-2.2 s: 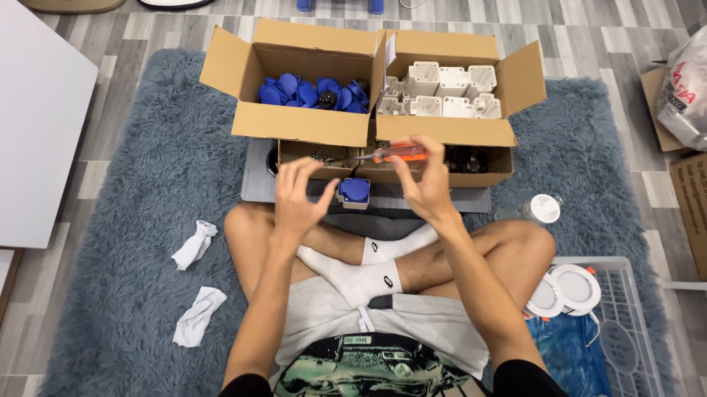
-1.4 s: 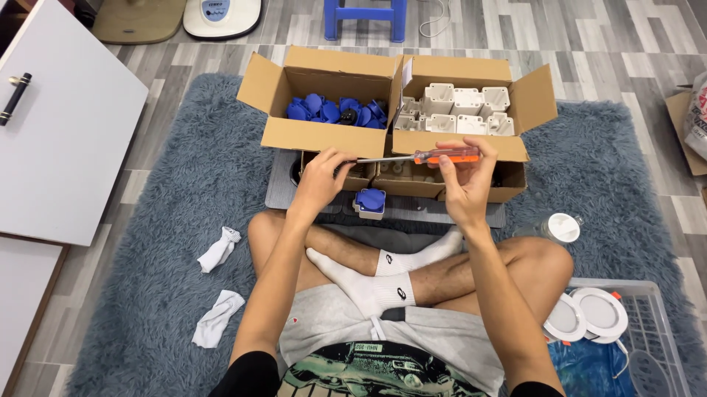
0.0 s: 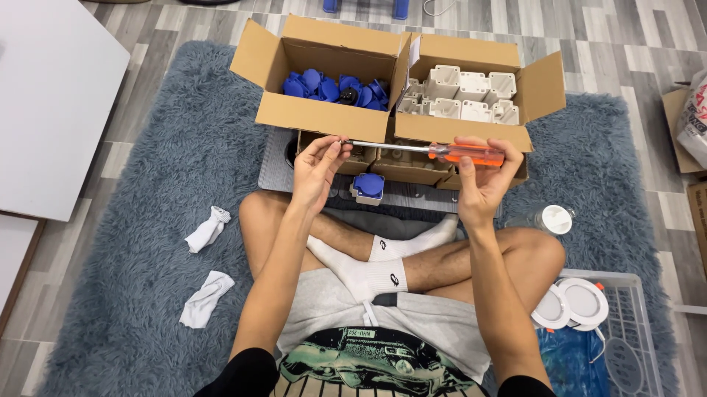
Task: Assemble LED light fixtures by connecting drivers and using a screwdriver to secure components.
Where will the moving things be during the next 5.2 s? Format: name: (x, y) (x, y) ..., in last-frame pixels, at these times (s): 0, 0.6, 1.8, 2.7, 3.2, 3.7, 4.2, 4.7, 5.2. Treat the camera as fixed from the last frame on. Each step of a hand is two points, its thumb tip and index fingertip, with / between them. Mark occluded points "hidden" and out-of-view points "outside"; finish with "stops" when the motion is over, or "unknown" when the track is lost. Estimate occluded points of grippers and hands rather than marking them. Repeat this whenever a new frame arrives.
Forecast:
orange-handled screwdriver: (436, 151) (444, 144) (393, 134) (395, 129) (395, 132) (392, 133) (393, 144) (395, 132) (393, 139)
small metal screw: (346, 142) (350, 156) hidden hidden hidden hidden hidden hidden hidden
left hand: (335, 144)/(338, 137) (343, 157)/(347, 151) (384, 197)/(373, 171) (385, 205)/(371, 177) stops
right hand: (467, 154)/(490, 140) (477, 145)/(512, 118) (393, 133)/(393, 91) (391, 133)/(385, 87) (380, 130)/(376, 91) (382, 133)/(381, 94) (403, 150)/(375, 87) (380, 132)/(387, 93) (400, 146)/(380, 89)

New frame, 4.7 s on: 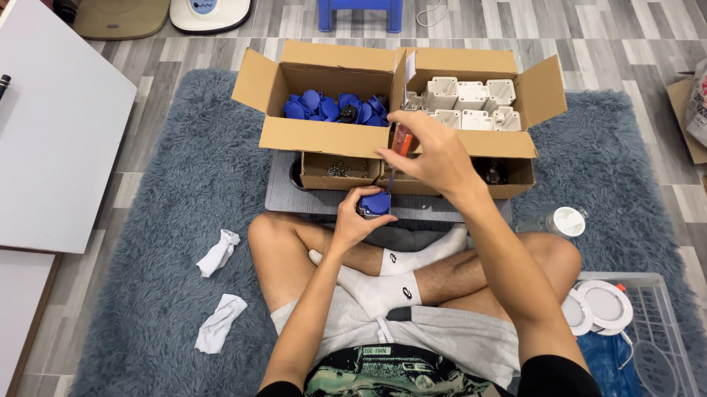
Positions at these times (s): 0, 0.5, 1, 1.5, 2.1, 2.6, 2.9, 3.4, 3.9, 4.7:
left hand: (395, 220)/(379, 191) (395, 221)/(379, 192) (395, 220)/(379, 191) (394, 220)/(378, 192) (395, 220)/(378, 191) (395, 219)/(379, 191) (395, 219)/(379, 190) (395, 220)/(379, 191) (394, 219)/(378, 191) (380, 217)/(374, 189)
right hand: (384, 151)/(388, 113) (405, 163)/(380, 111) (377, 151)/(386, 115) (399, 163)/(383, 112) (401, 160)/(378, 111) (387, 152)/(387, 113) (380, 149)/(385, 112) (394, 163)/(378, 123) (376, 154)/(384, 115) (390, 146)/(396, 109)

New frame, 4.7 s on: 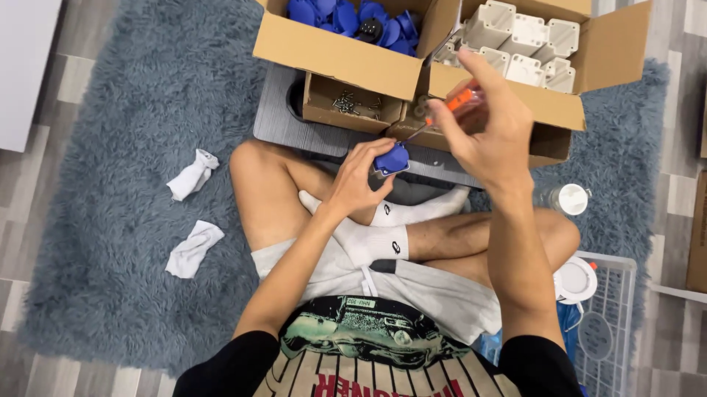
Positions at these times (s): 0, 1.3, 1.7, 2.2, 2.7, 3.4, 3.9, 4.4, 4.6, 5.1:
orange-handled screwdriver: (444, 110) (449, 107) (495, 169) (475, 202) (474, 215) (471, 214) (494, 184) (495, 135) (478, 119) (453, 114)
small metal screw: hidden hidden hidden (363, 173) (365, 181) (365, 186) (384, 185) (424, 165) (416, 154) hidden
left hand: (390, 177)/(391, 145) (406, 173)/(377, 135) (361, 159)/(357, 140) (358, 180)/(364, 166) (362, 185)/(361, 173) (361, 189)/(362, 181) (384, 188)/(386, 177) (407, 181)/(400, 140) (406, 169)/(398, 138) (409, 169)/(399, 139)
right hand: (434, 102)/(463, 53) (440, 110)/(472, 96) (531, 178)/(559, 173) (519, 210)/(543, 202) (519, 221)/(542, 213) (510, 221)/(538, 211) (526, 181)/(583, 162) (505, 123)/(561, 97) (487, 105)/(541, 75) (459, 111)/(484, 51)

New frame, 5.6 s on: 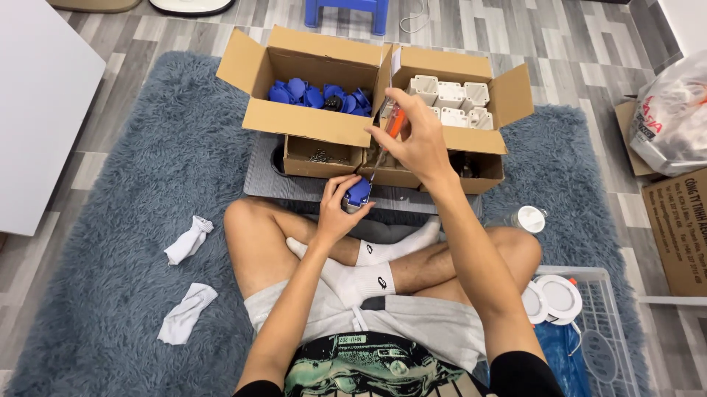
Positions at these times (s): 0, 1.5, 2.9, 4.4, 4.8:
right hand: (368, 125)/(387, 86) (384, 137)/(381, 90) (386, 142)/(377, 88) (369, 135)/(376, 102) (384, 145)/(377, 104)

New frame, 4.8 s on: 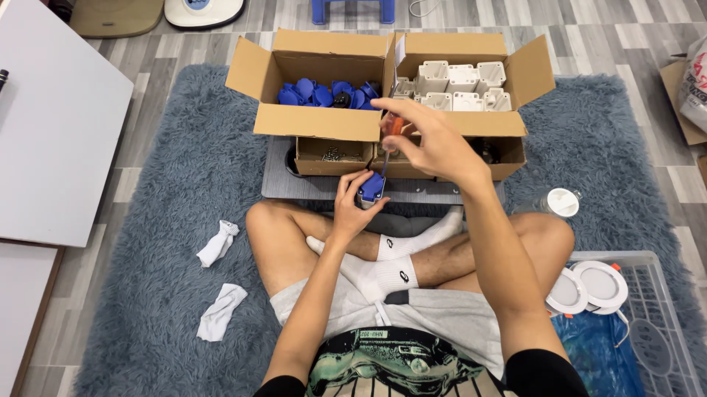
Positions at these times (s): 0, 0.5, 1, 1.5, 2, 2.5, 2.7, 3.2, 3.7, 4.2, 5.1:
orange-handled screwdriver: (391, 137) (391, 131) (398, 131) (477, 362) outside outside outside outside (382, 358) hidden hidden
white socket box with blue cap: (371, 190) (371, 189) (371, 188) (368, 197) (381, 262) (388, 303) (384, 324) (384, 337) (385, 328) (407, 345) (404, 322)
left hand: (388, 198)/(372, 173) (387, 197)/(372, 172) (388, 197)/(373, 170) (382, 205)/(369, 179) (394, 275)/(380, 243) (401, 321)/(388, 283) (399, 344)/(385, 304) (397, 357)/(387, 315) (400, 344)/(390, 303) (417, 362)/(416, 324) (406, 350)/(401, 297)
right hand: (385, 140)/(372, 100) (387, 134)/(378, 84) (386, 128)/(403, 92) (480, 376)/(458, 369) outside outside outside outside (388, 363)/(376, 340) (445, 298)/(401, 297) (408, 345)/(417, 303)

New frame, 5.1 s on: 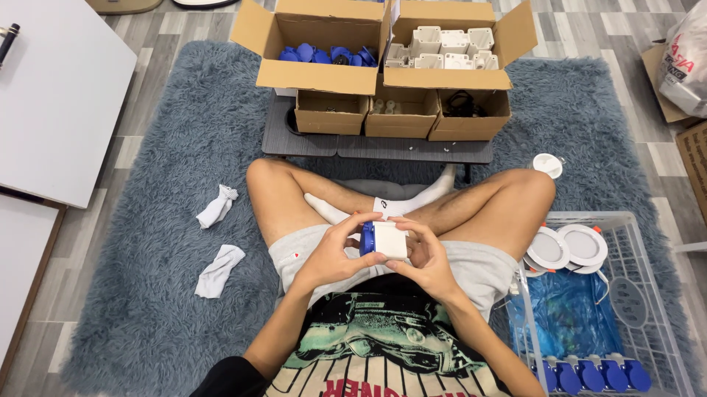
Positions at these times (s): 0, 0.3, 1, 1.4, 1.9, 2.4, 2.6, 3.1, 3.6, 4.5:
left hand: (384, 260)/(380, 217) (386, 263)/(384, 224) (384, 260)/(383, 221) (386, 268)/(386, 232) (386, 265)/(384, 222) (386, 268)/(385, 221) (384, 270)/(382, 224) (384, 268)/(388, 230) (382, 262)/(383, 225) (386, 276)/(385, 226)
right hand: (386, 266)/(396, 226) (403, 248)/(399, 212) (393, 266)/(404, 218) (408, 247)/(403, 214) (395, 266)/(405, 216) (396, 268)/(404, 225) (393, 271)/(401, 229) (405, 256)/(397, 220) (393, 273)/(402, 230) (398, 268)/(404, 227)

